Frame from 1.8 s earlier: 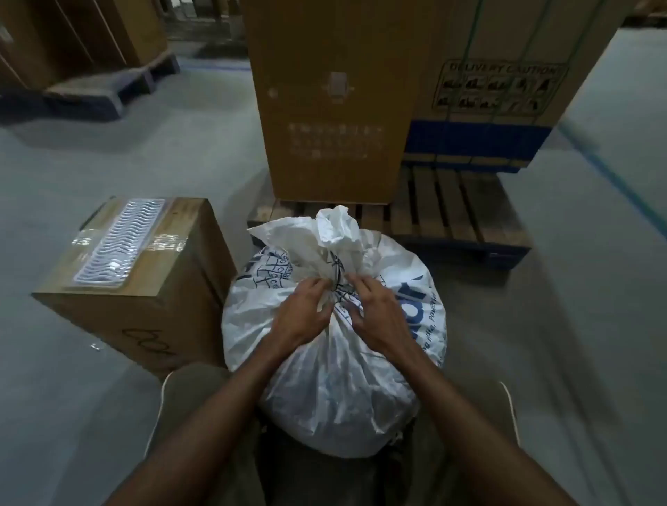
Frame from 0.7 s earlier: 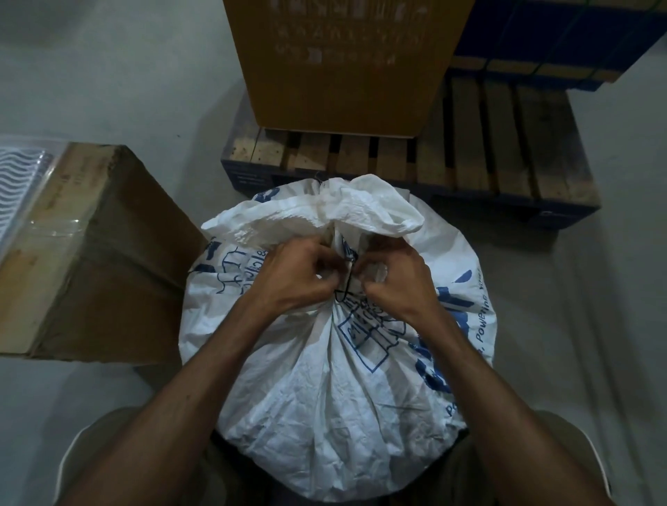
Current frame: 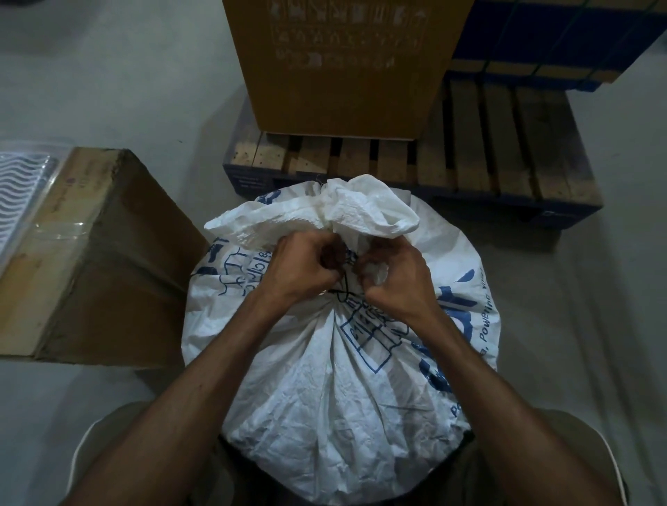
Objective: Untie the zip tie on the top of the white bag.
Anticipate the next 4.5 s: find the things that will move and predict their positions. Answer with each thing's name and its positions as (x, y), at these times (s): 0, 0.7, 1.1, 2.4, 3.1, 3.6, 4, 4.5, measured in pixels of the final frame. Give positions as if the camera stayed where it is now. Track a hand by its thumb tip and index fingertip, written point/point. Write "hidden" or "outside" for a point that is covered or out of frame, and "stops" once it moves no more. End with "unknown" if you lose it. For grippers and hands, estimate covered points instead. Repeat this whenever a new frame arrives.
black zip tie: (347, 278) (346, 282) (348, 295) (338, 294) (346, 292) (344, 292) (354, 285) (358, 285)
left hand: (337, 272)/(344, 257) (328, 279)/(350, 266) (322, 288)/(341, 275) (315, 300)/(325, 286) (342, 302)/(343, 285) (334, 296)/(328, 281) (340, 293)/(334, 284) (350, 295)/(338, 289)
right hand: (364, 281)/(358, 268) (349, 286)/(351, 284) (366, 286)/(377, 268) (348, 298)/(347, 292) (358, 294)/(357, 290) (359, 295)/(361, 297) (365, 289)/(369, 292) (361, 286)/(363, 288)

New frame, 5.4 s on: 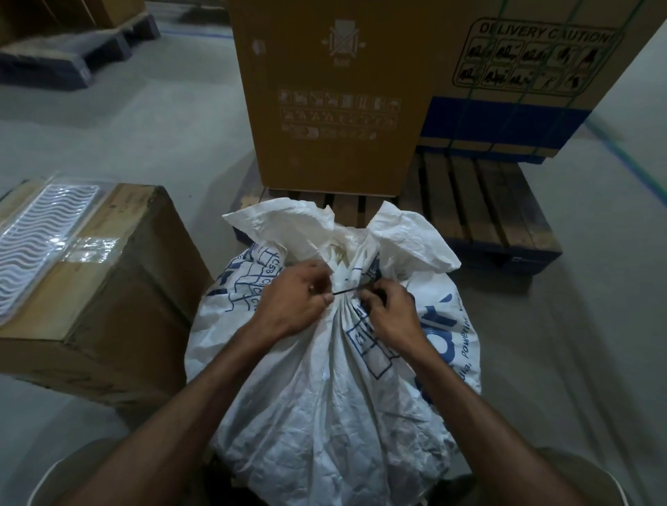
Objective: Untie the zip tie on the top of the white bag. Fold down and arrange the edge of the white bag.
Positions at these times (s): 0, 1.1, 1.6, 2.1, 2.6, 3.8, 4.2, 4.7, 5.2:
black zip tie: (349, 290) (370, 304) (372, 381) (334, 445) (94, 306) (17, 217) (2, 256) stops
left hand: (334, 294)/(326, 294) (312, 258)/(313, 249) (368, 393)/(370, 353) (306, 436)/(319, 435) (62, 346)/(70, 331) (1, 242)/outside (47, 281)/(36, 255) (274, 459)/(272, 404) (319, 372)/(322, 338)
right hand: (366, 291)/(363, 294) (356, 303)/(363, 302) (379, 411)/(380, 403) (383, 445)/(373, 415) (147, 275)/(160, 278) (44, 224)/(41, 221) (61, 246)/(58, 233) (320, 425)/(317, 408) (368, 365)/(364, 339)

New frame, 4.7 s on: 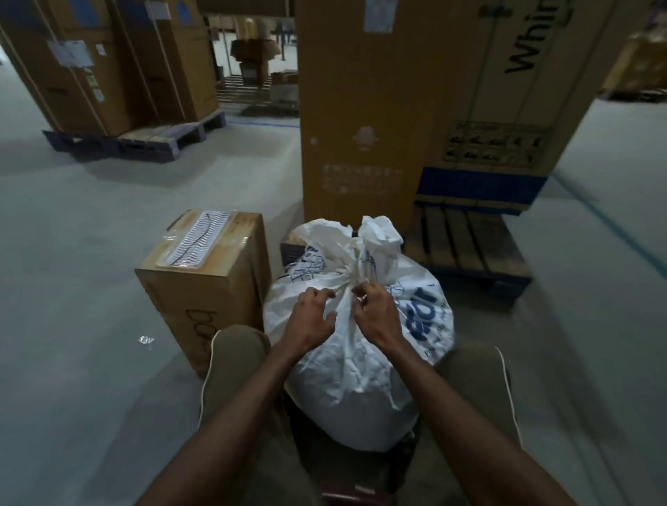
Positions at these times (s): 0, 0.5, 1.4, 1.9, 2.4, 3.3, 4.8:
white woven sack with blue print: (356, 336) (359, 317) (356, 315) (362, 329) (365, 323) (360, 342) (366, 312)
left hand: (334, 315)/(333, 296) (351, 300)/(353, 286) (327, 288)/(328, 272) (368, 309)/(373, 295) (389, 288)/(405, 248) (357, 375)/(357, 361) (375, 260)/(374, 231)
right hand: (355, 299)/(354, 294) (378, 299)/(376, 288) (389, 308)/(382, 284) (387, 331)/(389, 307) (391, 332)/(403, 301) (375, 340)/(383, 344) (394, 262)/(391, 250)

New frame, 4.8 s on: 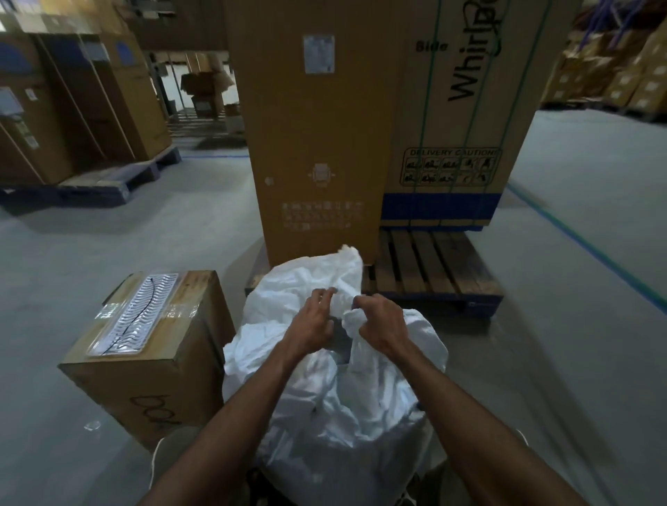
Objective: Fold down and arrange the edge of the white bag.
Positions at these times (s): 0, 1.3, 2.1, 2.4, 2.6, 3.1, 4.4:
white woven sack with blue print: (336, 386) (333, 402) (334, 399) (331, 414) (331, 414) (335, 409) (335, 410)
left hand: (340, 320)/(336, 287) (314, 290)/(298, 248) (315, 281)/(316, 278) (297, 285)/(304, 286) (281, 293)/(297, 292) (324, 316)/(315, 277) (329, 298)/(309, 313)
right hand: (360, 323)/(355, 310) (337, 289)/(345, 297) (356, 308)/(358, 288) (340, 297)/(348, 299) (348, 294)/(356, 300) (372, 287)/(363, 296) (358, 303)/(362, 307)

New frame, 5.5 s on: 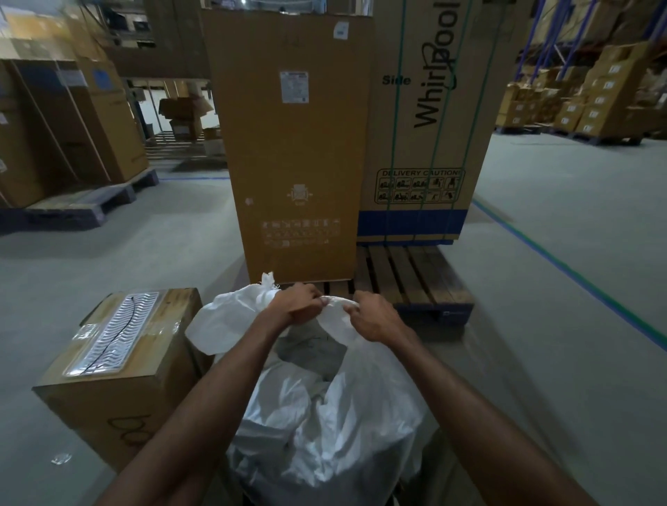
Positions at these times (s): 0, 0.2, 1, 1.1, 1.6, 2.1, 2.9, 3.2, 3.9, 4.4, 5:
white woven sack with blue print: (318, 402) (319, 400) (321, 393) (322, 392) (325, 395) (328, 395) (329, 389) (332, 390) (334, 390) (329, 388) (331, 407)
left hand: (327, 296)/(322, 305) (348, 299)/(346, 282) (355, 297)/(353, 303) (347, 295)/(341, 307) (366, 292)/(353, 306) (371, 289)/(362, 301) (401, 287)/(396, 281) (391, 274)/(377, 290) (399, 283)/(392, 291) (393, 327)/(390, 304) (362, 320)/(366, 303)
right hand: (346, 303)/(353, 307) (354, 289)/(357, 308) (370, 282)/(368, 307) (368, 285)/(373, 310) (380, 283)/(382, 311) (395, 283)/(390, 311) (407, 296)/(395, 308) (409, 281)/(405, 304) (407, 296)/(405, 313) (430, 275)/(409, 272) (388, 311)/(386, 297)

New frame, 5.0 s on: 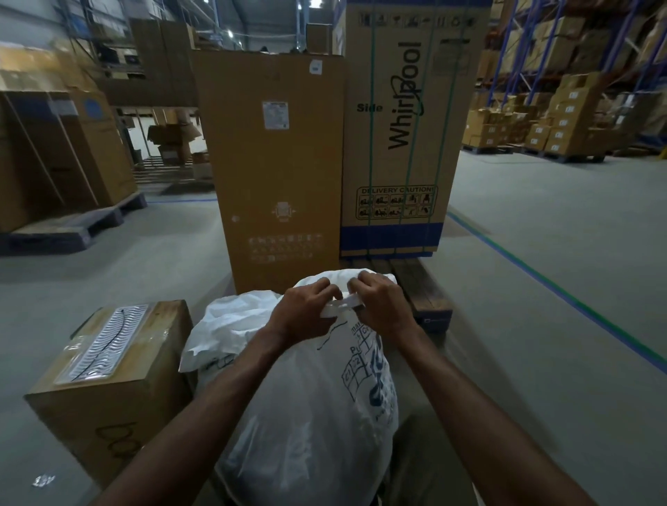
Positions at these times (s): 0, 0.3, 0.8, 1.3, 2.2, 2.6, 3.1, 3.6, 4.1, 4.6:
white woven sack with blue print: (307, 391) (303, 395) (302, 396) (299, 392) (297, 394) (292, 394) (293, 396) (292, 402) (289, 401) (285, 393)
left hand: (334, 313)/(337, 298) (312, 314)/(317, 310) (311, 328)/(319, 299) (314, 312)/(323, 310) (286, 346)/(284, 320) (269, 333)/(276, 332) (248, 334)/(225, 334) (231, 336)/(241, 339) (204, 326)/(228, 336) (194, 350)/(217, 342)
right hand: (357, 305)/(354, 292) (358, 311)/(354, 305) (337, 308)/(337, 289) (322, 315)/(326, 303) (316, 331)/(310, 323) (272, 361)/(285, 325) (294, 352)/(290, 340) (277, 379)/(279, 346) (314, 380)/(298, 370) (233, 398)/(242, 378)

